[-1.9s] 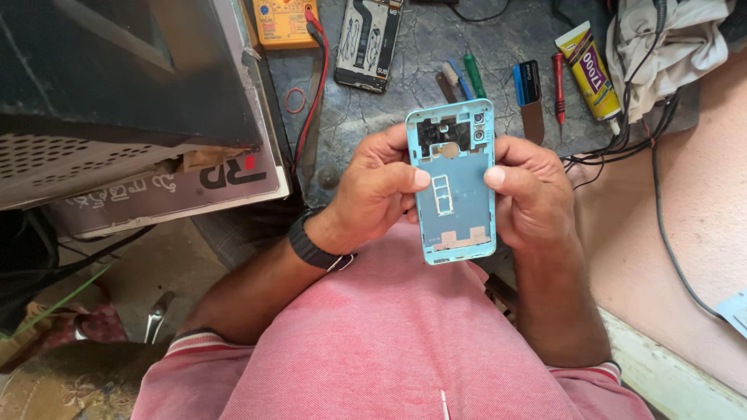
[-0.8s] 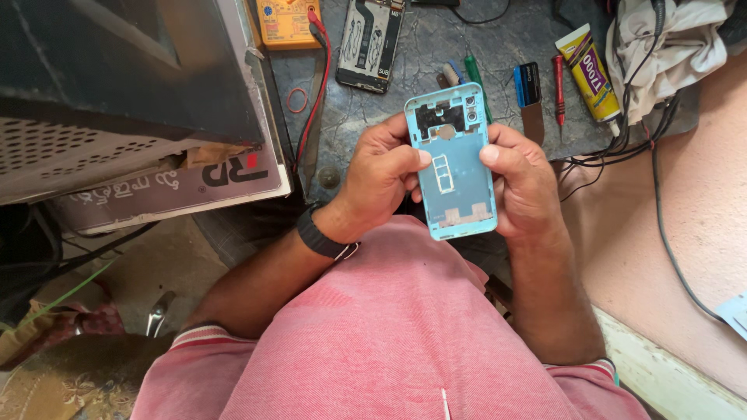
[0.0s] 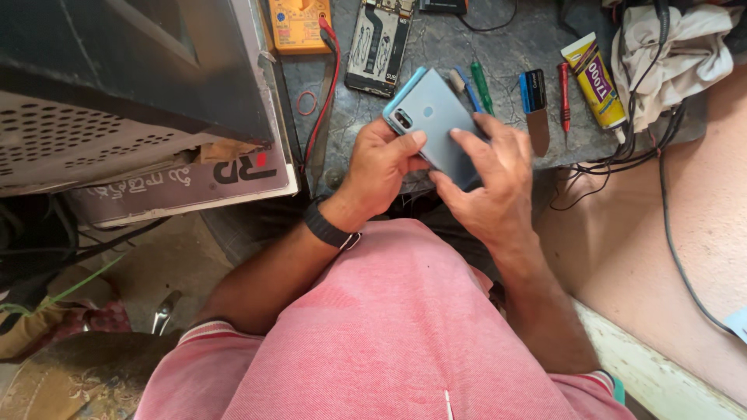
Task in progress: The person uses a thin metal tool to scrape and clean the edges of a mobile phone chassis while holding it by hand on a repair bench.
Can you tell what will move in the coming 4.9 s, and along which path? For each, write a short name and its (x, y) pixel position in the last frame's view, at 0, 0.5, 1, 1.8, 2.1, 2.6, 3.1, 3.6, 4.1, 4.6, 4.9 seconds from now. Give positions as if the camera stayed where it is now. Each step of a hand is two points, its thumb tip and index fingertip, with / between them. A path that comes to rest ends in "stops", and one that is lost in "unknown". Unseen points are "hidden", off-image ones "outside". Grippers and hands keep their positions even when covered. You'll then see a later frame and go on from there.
light blue phone back panel: (444, 126) (424, 120) (417, 114) (436, 121) (484, 96) (384, 104) (410, 143) (427, 145) (421, 144) (413, 156) (415, 159)
light blue phone chassis frame: (438, 126) (420, 117) (415, 114) (405, 118) (416, 121) (412, 115) (408, 109) stops
green-handled thin metal tool: (483, 91) (483, 91) (483, 91) (483, 91) (483, 91) (483, 91) (483, 91) (483, 91) (483, 91) (483, 91) (482, 75)
blue toothbrush: (474, 102) (474, 102) (474, 102) (474, 102) (474, 102) (474, 102) (474, 102) (474, 102) (485, 112) (470, 102) (468, 96)
yellow and purple glue tube: (596, 84) (596, 84) (596, 84) (596, 84) (596, 84) (596, 84) (577, 72) (580, 67) (569, 74) stops
left hand: (419, 133)/(428, 112) (412, 124)/(412, 109) (409, 111)/(377, 58) (404, 96)/(400, 95) (408, 101)/(399, 95) (378, 111)/(389, 73) (380, 89)/(442, 100) (398, 99)/(465, 102) (394, 96)/(456, 101) (385, 110)/(445, 114) (384, 119)/(450, 122)
right hand: (438, 174)/(458, 132) (419, 162)/(445, 121) (475, 130)/(480, 115) (447, 128)/(458, 103) (485, 95)/(492, 81) (389, 144)/(387, 134) (588, 112)/(595, 93) (599, 105)/(597, 99) (494, 141)/(501, 108) (489, 132)/(492, 115) (486, 88)/(496, 56)

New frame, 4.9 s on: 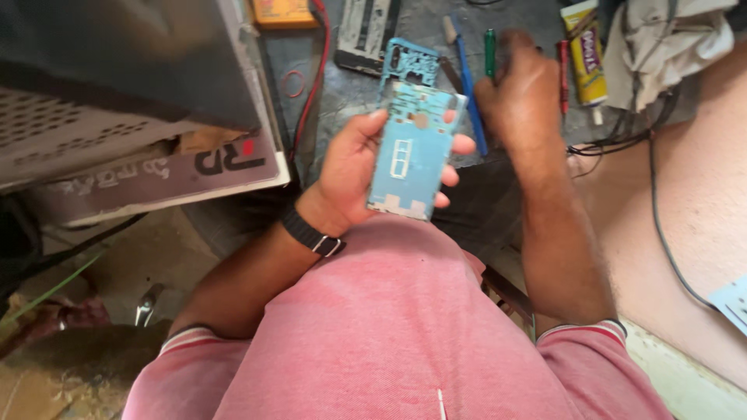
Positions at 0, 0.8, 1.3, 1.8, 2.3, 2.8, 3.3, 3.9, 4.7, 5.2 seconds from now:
light blue phone back panel: (414, 150) (437, 176) (373, 164) (408, 150) (404, 126) (388, 155) (396, 155) (407, 157) (404, 152) (403, 149)
light blue phone chassis frame: (405, 96) (405, 96) (394, 98) (449, 86) (474, 90) stops
green-handled thin metal tool: (490, 61) (486, 135) (434, 60) (469, 62) (479, 129) (458, 143) (454, 169) (475, 185) (460, 170) (456, 132)
blue toothbrush: (469, 87) (469, 87) (476, 101) (482, 114) (510, 101) stops
left hand: (383, 107)/(452, 111) (417, 130)/(467, 165) (363, 180)/(374, 150) (387, 165)/(397, 128) (408, 175)/(381, 101) (388, 195)/(359, 131) (394, 191)/(378, 126) (408, 197)/(393, 131) (404, 188)/(389, 126) (404, 185)/(389, 120)
right hand: (487, 75)/(498, 41) (476, 167)/(487, 155) (399, 125)/(415, 49) (457, 64)/(473, 39) (464, 137)/(460, 125) (441, 144)/(447, 138) (437, 163)/(443, 153) (442, 167)/(447, 161) (433, 158)/(441, 153) (426, 145)/(434, 139)

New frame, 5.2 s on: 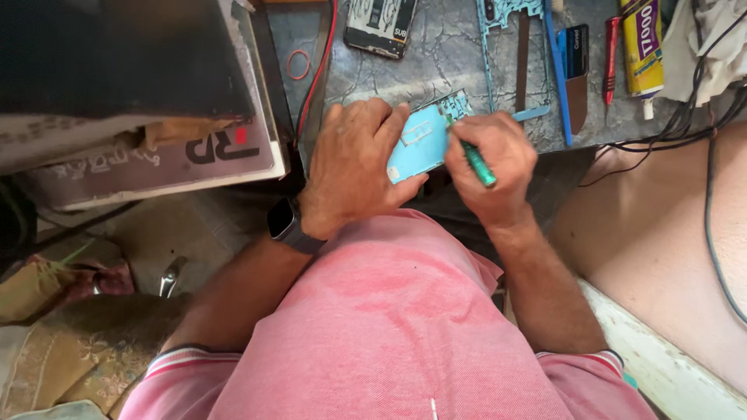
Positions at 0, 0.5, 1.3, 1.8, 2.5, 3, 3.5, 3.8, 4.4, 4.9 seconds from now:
green-handled thin metal tool: (470, 154) (472, 156) (489, 139) (481, 146) (468, 155) (471, 159) (491, 138) (479, 149) (487, 143) (473, 148)
right hand: (449, 134)/(459, 130) (452, 130)/(460, 127) (467, 112)/(475, 113) (459, 128)/(464, 126) (446, 140)/(455, 140) (447, 135)/(459, 137) (467, 119)/(478, 114) (455, 134)/(466, 132) (463, 123)/(470, 120) (453, 136)/(462, 135)

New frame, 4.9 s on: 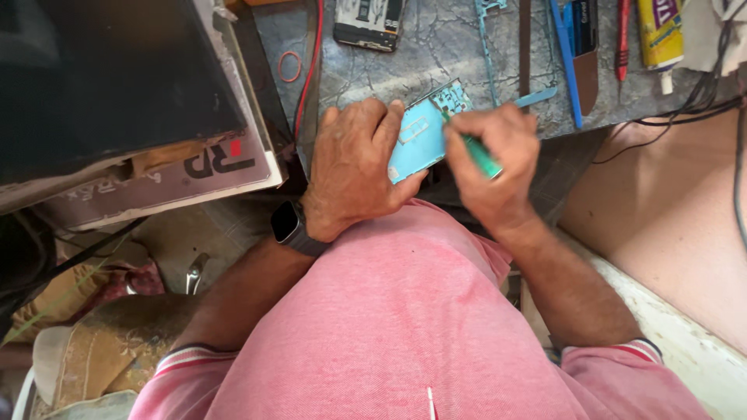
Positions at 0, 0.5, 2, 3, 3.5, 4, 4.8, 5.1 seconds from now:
green-handled thin metal tool: (470, 145) (463, 152) (487, 130) (461, 139) (478, 130) (461, 138) (443, 144) (431, 143)
left hand: (422, 172)/(399, 99) (422, 169)/(401, 98) (415, 176)/(389, 107) (424, 173)/(389, 125) (427, 172)/(393, 126) (437, 171)/(396, 119) (416, 173)/(397, 118) (423, 174)/(395, 127)
right hand: (449, 133)/(457, 132) (444, 137)/(452, 135) (454, 115)/(469, 111) (438, 127)/(446, 126) (450, 113)/(458, 115) (433, 135)/(447, 124) (440, 152)/(444, 138) (434, 150)/(438, 144)

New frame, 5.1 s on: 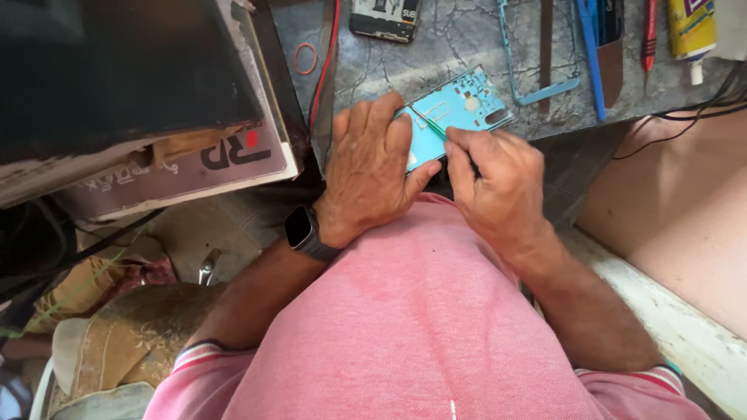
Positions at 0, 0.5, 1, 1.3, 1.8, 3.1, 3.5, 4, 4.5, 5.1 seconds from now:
green-handled thin metal tool: (446, 138) (452, 134) (461, 126) (478, 121) (469, 132) (470, 126) (482, 118) (457, 136) stops
right hand: (450, 145)/(454, 139) (450, 138)/(457, 136) (457, 135)/(464, 126) (474, 123)/(482, 121) (466, 130)/(474, 139) (469, 133)/(469, 125) (479, 120)/(481, 121) (458, 141)/(462, 139) (454, 141)/(460, 137) (453, 145)/(455, 142)

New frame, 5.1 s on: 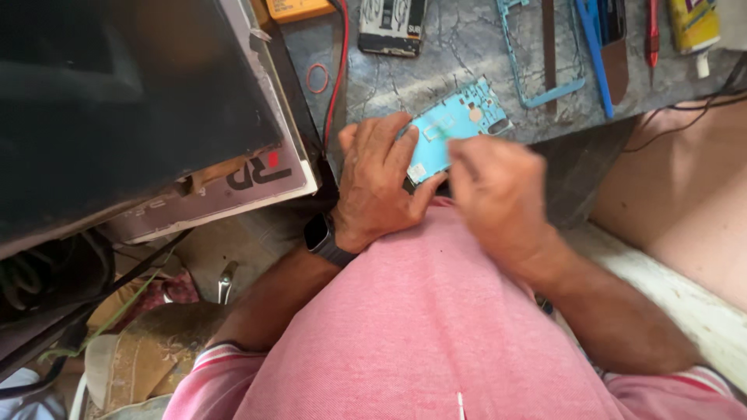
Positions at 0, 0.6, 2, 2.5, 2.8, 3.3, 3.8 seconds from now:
light blue phone back panel: (452, 131) (446, 132) (464, 147) (405, 150) (403, 154) (390, 141) (391, 132)
green-handled thin metal tool: (453, 144) (496, 124) (578, 96) (500, 151) (460, 154) (432, 159) (431, 160)
left hand: (439, 180)/(417, 128) (436, 181)/(413, 131) (438, 207)/(386, 110) (384, 146)/(389, 85) (385, 137)/(393, 93) (385, 116)/(369, 61) (392, 131)/(374, 83)
right hand: (454, 156)/(455, 153) (493, 121)/(498, 125) (523, 110)/(531, 93) (465, 154)/(472, 148) (457, 173)/(458, 140) (444, 177)/(438, 158) (443, 187)/(433, 161)

